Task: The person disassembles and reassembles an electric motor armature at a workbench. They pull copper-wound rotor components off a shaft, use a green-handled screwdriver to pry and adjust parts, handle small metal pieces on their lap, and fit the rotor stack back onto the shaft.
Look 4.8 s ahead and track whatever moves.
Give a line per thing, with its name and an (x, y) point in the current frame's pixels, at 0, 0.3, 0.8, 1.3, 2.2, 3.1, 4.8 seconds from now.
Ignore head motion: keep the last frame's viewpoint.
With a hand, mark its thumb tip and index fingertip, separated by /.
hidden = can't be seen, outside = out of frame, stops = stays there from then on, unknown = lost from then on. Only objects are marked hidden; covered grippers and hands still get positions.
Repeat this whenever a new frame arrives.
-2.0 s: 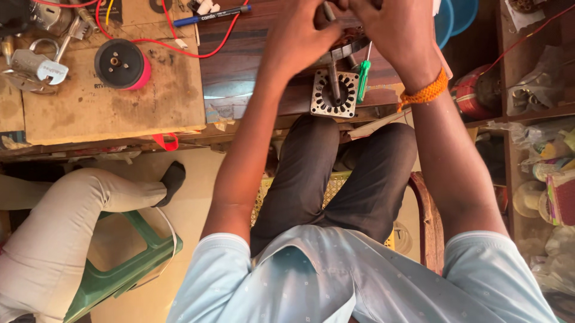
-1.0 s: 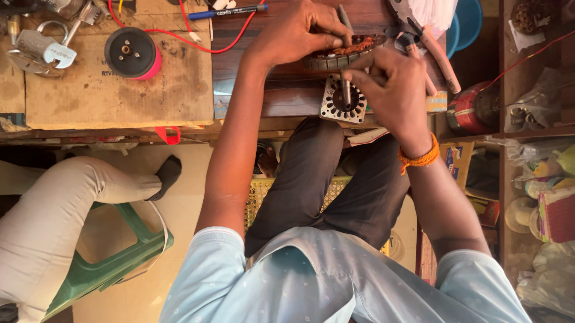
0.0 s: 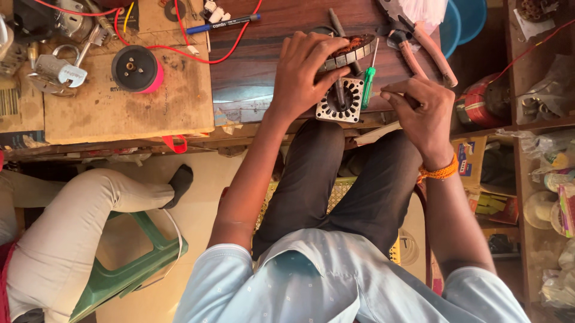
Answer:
round copper-wound armature on shaft: (345, 52) (342, 54) (330, 56) (332, 54) (330, 54) (337, 55) (312, 35)
green-handled screwdriver: (369, 79) (369, 79) (387, 91) (397, 92) (364, 75) (384, 84) (405, 115)
left hand: (348, 72)/(342, 39) (333, 68)/(335, 38) (331, 78)/(328, 30) (336, 71)/(331, 33) (324, 71)/(325, 41) (343, 68)/(336, 33) (270, 46)/(261, 25)
right hand: (390, 95)/(388, 87) (403, 91)/(401, 82) (395, 86)/(392, 73) (385, 85)/(446, 69) (363, 74)/(410, 56) (386, 73)/(441, 55) (390, 102)/(391, 99)

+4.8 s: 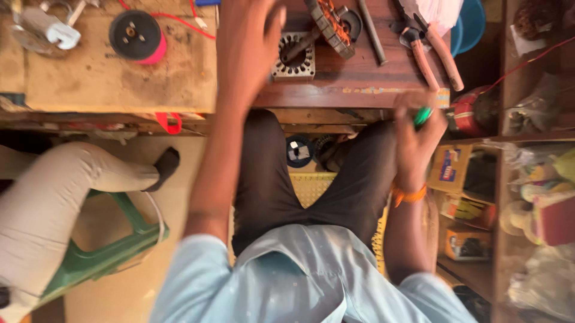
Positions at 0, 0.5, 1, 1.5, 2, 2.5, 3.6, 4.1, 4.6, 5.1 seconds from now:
round copper-wound armature on shaft: (331, 25) (326, 26) (312, 49) (312, 49) (312, 49) (312, 49) (336, 63) (341, 64) stops
square slotted metal stator core: (293, 56) (292, 50) (281, 28) stops
green-handled screwdriver: (421, 116) (343, 16) (338, 68) (379, 80) (356, 73) (384, 75) (398, 74) (451, 90) (406, 68) (397, 49)
black metal ring: (349, 25) (347, 55) (346, 77) (345, 93) (326, 83) (326, 83) (326, 83) (326, 83) hidden hidden
left hand: (285, 31)/(280, 8) (306, 83)/(290, 26) (259, 55)/outside (196, 68)/(210, 62) (251, 158)/(250, 125) (304, 70)/(254, 31) (332, 71)/(319, 14) (343, 77)/(324, 14) (339, 79)/(338, 50) (340, 79)/(345, 29)
right hand: (398, 102)/(400, 100) (349, 29)/(344, 2) (337, 73)/(346, 43) (358, 79)/(357, 81) (345, 66)/(345, 67) (374, 63)/(358, 70) (389, 66)/(390, 63) (444, 96)/(445, 82) (383, 81)/(428, 39) (372, 67)/(400, 35)

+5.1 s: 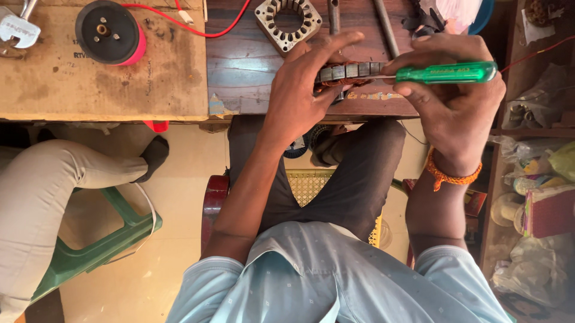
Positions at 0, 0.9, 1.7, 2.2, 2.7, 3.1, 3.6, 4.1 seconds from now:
round copper-wound armature on shaft: (352, 74) (354, 71) (349, 62) (355, 60) (344, 79) (344, 74) (350, 77) (352, 35)
green-handled screwdriver: (422, 74) (388, 103) (382, 51) (445, 50) (350, 21) stops
left hand: (347, 88)/(357, 36) (358, 89)/(357, 54) (353, 73)/(359, 40) (352, 69)/(350, 37) (354, 99)/(339, 18) (339, 89)/(344, 50) (346, 90)/(345, 64) (348, 58)/(331, 27)
right hand: (387, 83)/(421, 49) (373, 92)/(387, 84) (367, 55)/(383, 46) (426, 37)/(433, 25) (400, 57)/(416, 29) (353, 80)/(366, 74) (340, 93)/(362, 87) (348, 51)/(360, 47)

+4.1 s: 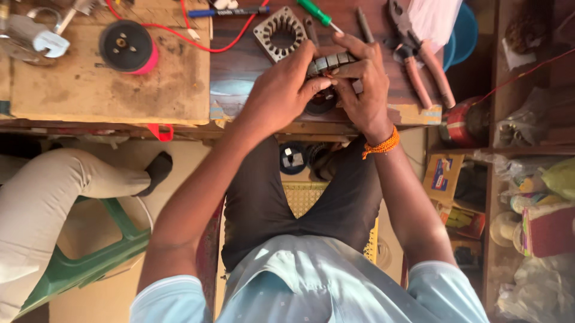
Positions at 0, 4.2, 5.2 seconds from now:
round copper-wound armature on shaft: (331, 66) hidden (317, 75)
left hand: (329, 85)/(313, 59) (314, 171)/(316, 165) (348, 200)/(351, 198)
right hand: (331, 79)/(339, 76) outside (370, 218)/(374, 212)

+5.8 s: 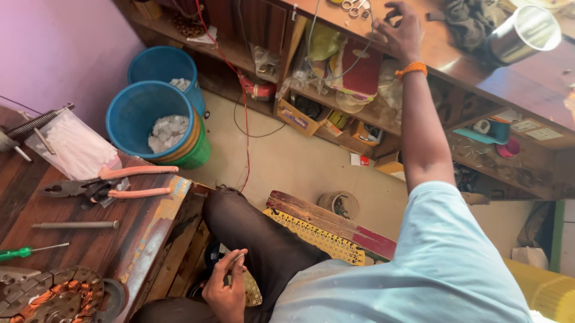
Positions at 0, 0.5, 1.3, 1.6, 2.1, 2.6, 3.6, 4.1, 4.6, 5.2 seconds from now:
steel scissors: (357, 7) (357, 1) (388, 41) (273, 228) (258, 252) (221, 255) (224, 265) (216, 271) (220, 276) (207, 214)
small white insulation paper piece: (241, 256) (237, 250) (220, 259) (227, 220) (195, 257) (156, 290) (173, 288) (171, 290) (171, 298) (173, 282)
left hand: (240, 257)/(236, 251) (233, 253)/(231, 247) (222, 262)/(193, 254) (224, 224)/(225, 219) (189, 265)/(191, 251) (153, 300)/(148, 290) (166, 291)/(171, 282) (162, 299)/(169, 284) (163, 302)/(168, 291) (167, 290)/(167, 273)
right hand: (358, 11)/outside outside (387, 48)/(398, 43) (294, 216)/(298, 216) (279, 265)/(258, 261) (249, 311)/(224, 287) (251, 302)/(244, 290) (248, 313)/(228, 290) (256, 322)/(236, 293) (240, 242)/(223, 233)

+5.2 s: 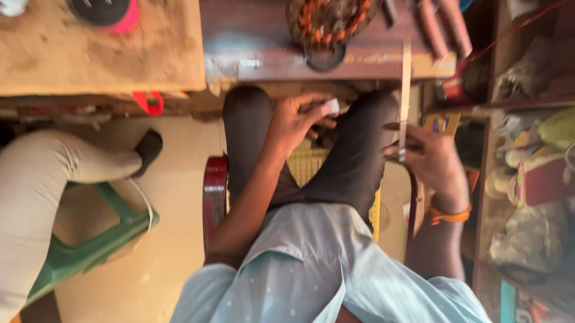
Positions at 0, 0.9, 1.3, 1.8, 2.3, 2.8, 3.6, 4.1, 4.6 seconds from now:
steel scissors: (404, 108) (410, 15) (410, 15) (410, 15) (410, 15) hidden hidden hidden hidden
small white insulation paper piece: (332, 107) (317, 112) (319, 118) (326, 122) (321, 128) (323, 134) (348, 128) (337, 141) (334, 140)
left hand: (328, 106)/(334, 97) (307, 115)/(306, 108) (315, 120)/(312, 112) (321, 126)/(320, 121) (311, 130)/(312, 124) (317, 139)/(320, 134) (341, 130)/(338, 124) (331, 142)/(332, 135) (330, 139)/(327, 137)
right hand: (392, 152)/(389, 131) (364, 106)/(360, 89) (325, 120)/(326, 113) (334, 125)/(331, 125) (328, 132)/(326, 125) (328, 136)/(328, 133) (350, 129)/(356, 120) (339, 141)/(344, 143) (337, 138)/(339, 135)

